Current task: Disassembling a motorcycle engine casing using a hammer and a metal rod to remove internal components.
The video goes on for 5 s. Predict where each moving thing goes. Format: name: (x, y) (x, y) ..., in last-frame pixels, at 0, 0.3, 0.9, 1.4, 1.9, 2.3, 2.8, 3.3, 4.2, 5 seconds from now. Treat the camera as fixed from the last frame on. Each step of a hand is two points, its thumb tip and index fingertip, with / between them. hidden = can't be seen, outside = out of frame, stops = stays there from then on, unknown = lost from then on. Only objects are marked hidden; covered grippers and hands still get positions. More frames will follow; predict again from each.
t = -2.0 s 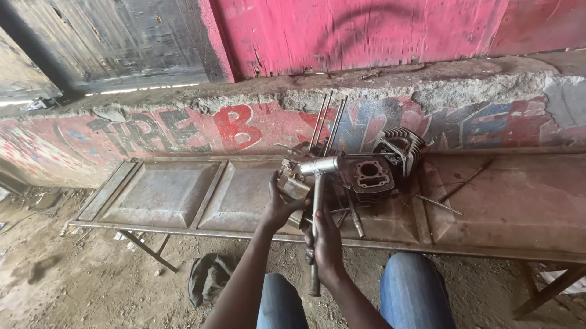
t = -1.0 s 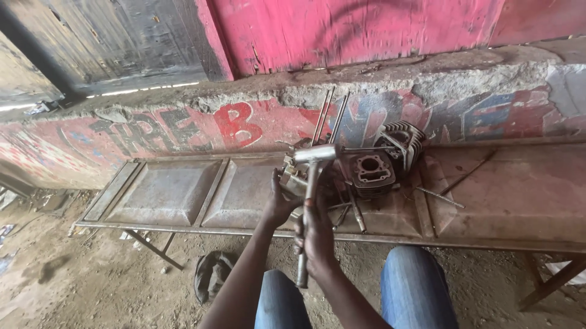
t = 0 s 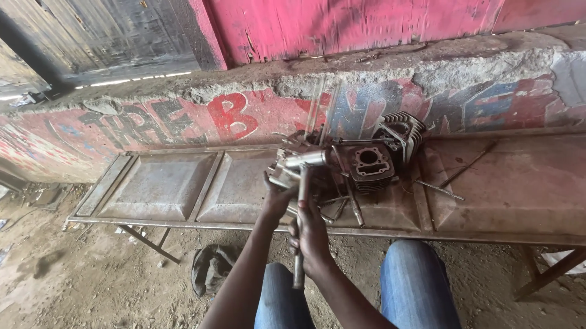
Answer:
steel hammer: (303, 192) (322, 187) (373, 168) (323, 182) (325, 185) (337, 180) (321, 184) (356, 171) (364, 180) (396, 159)
left hand: (300, 187)/(259, 176) (310, 187)/(308, 179) (308, 186)/(266, 174) (307, 185)/(297, 174) (307, 186)/(283, 171) (306, 185)/(287, 171) (328, 183)/(288, 173) (320, 182)/(288, 171) (323, 179)/(285, 170) (322, 180)/(282, 173)
right hand: (301, 204)/(299, 190) (315, 201)/(324, 183) (362, 189)/(376, 165) (316, 196)/(325, 176) (322, 200)/(327, 180) (327, 199)/(317, 214) (315, 198)/(324, 183) (352, 186)/(359, 169) (360, 192)/(367, 180) (406, 177)/(399, 160)

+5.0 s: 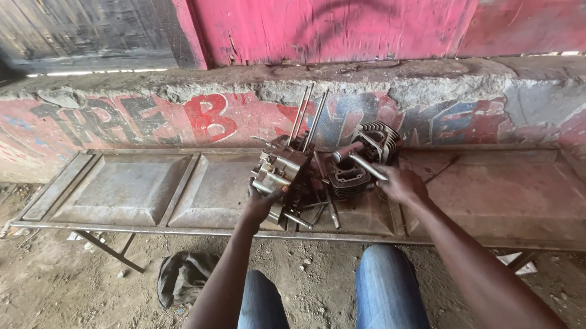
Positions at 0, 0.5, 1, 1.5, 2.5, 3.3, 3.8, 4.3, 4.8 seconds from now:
steel hammer: (370, 168) (376, 171) (377, 171) (383, 172) stops
engine casing with long studs: (284, 174) (285, 176) (284, 177) (279, 186) (272, 183) (276, 181) (285, 180) stops
left hand: (303, 186)/(261, 178) (302, 185)/(260, 177) (302, 186)/(262, 179) (250, 189)/(244, 184) (219, 200)/(219, 201) (251, 209)/(247, 200) (285, 218)/(256, 198) stops
right hand: (380, 186)/(374, 169) (392, 185)/(384, 173) (380, 183)/(377, 158) (266, 161)/(265, 154) (266, 161)/(264, 153) (264, 158)/(264, 151) (269, 158)/(269, 157) (274, 160)/(273, 156) (268, 161)/(268, 156)

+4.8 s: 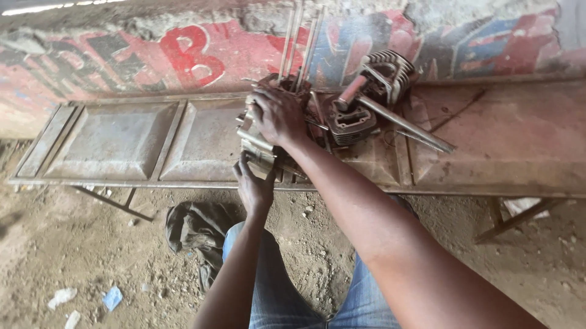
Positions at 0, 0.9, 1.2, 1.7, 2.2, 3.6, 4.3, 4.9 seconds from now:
left hand: (275, 171)/(244, 152) (211, 89)/(210, 83) (227, 45)/(216, 32) (244, 129)/(246, 135) (246, 124)/(247, 135) (242, 122)/(241, 130) (242, 122)/(242, 128) (262, 73)/(247, 73)
right hand: (250, 105)/(250, 99) (249, 103)/(248, 91) (253, 105)/(249, 92) (250, 105)/(254, 89) (251, 103)/(255, 88) (305, 146)/(301, 141) (294, 143)/(300, 131) (296, 141)/(299, 134)

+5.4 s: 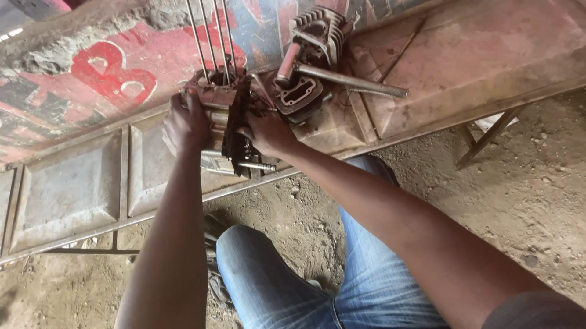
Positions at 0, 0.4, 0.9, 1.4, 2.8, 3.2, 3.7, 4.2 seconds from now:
engine casing with long studs: (220, 123) (216, 122) (215, 122) (217, 125) (210, 129) (202, 145) (220, 149) (223, 146)
short metal pin: hidden hidden hidden (284, 99) hidden (325, 105) stops
left hand: (191, 88)/(183, 98) (184, 95)/(184, 99) (186, 97)/(185, 99) (174, 89)/(184, 99) (170, 102)/(175, 109) (162, 93)/(148, 89) (203, 15)/(214, 39) (209, 13)/(201, 43)
right hand: (237, 132)/(245, 126) (233, 133)/(238, 125) (236, 135)/(239, 128) (287, 106)/(285, 92) (202, 15)/(193, 36) (190, 44)/(190, 65) (207, 68)/(208, 97) (209, 74)/(213, 101)

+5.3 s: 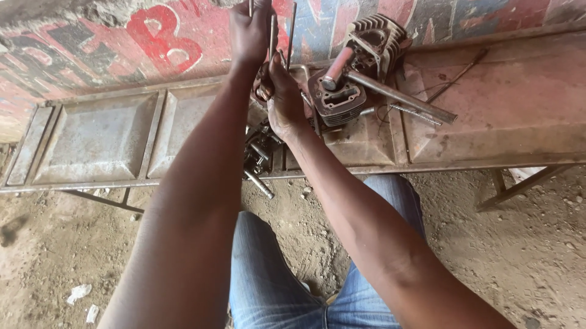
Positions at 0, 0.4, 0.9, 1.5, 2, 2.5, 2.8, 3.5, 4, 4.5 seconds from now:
left hand: outside/(271, 23) outside/(274, 23) (240, 2)/(247, 17) outside/(268, 11) outside/(282, 7) (272, 1)/(270, 23) outside/(250, 9) outside/(260, 3) outside/(261, 5) outside/(272, 13)
right hand: (275, 57)/(265, 79) (272, 51)/(261, 82) (274, 53)/(272, 81) (272, 55)/(268, 82) (273, 58)/(260, 82) (281, 32)/(270, 74) (280, 36)/(270, 76) (280, 34)/(272, 73) (277, 36)/(268, 73) (281, 51)/(273, 64)

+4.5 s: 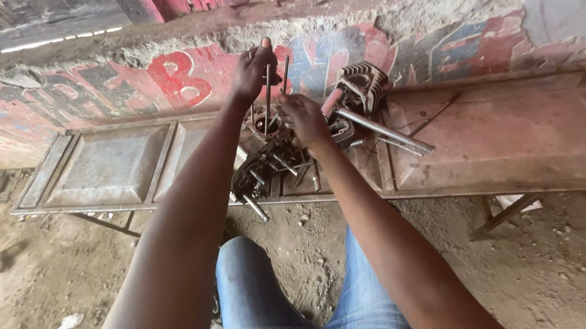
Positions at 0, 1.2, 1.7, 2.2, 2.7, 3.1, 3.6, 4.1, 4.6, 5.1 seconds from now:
steel hammer: (371, 124) (363, 123) (369, 120) (370, 117) (364, 111) (450, 160) (419, 188) (315, 184) (296, 153) (283, 148)
engine casing with long studs: (267, 155) (252, 155) (251, 158) (240, 158) (242, 159) (246, 160) (235, 159) (242, 159) (248, 151) (246, 150)
left hand: (266, 41)/(276, 68) (232, 123)/(230, 128) (227, 127)/(228, 132) (193, 123)/(224, 143) (213, 124)/(225, 144) (270, 94)/(257, 54) (232, 62)/(214, 57) (186, 57)/(162, 70) (217, 59)/(184, 59) (221, 61)/(187, 60)
right hand: (282, 98)/(275, 107) (376, 140)/(380, 133) (379, 137)/(387, 121) (370, 127)/(382, 122) (363, 129)/(366, 146) (447, 177)/(438, 202) (419, 204)/(412, 225) (315, 204)/(309, 208) (293, 155)/(286, 155) (273, 155)/(277, 134)

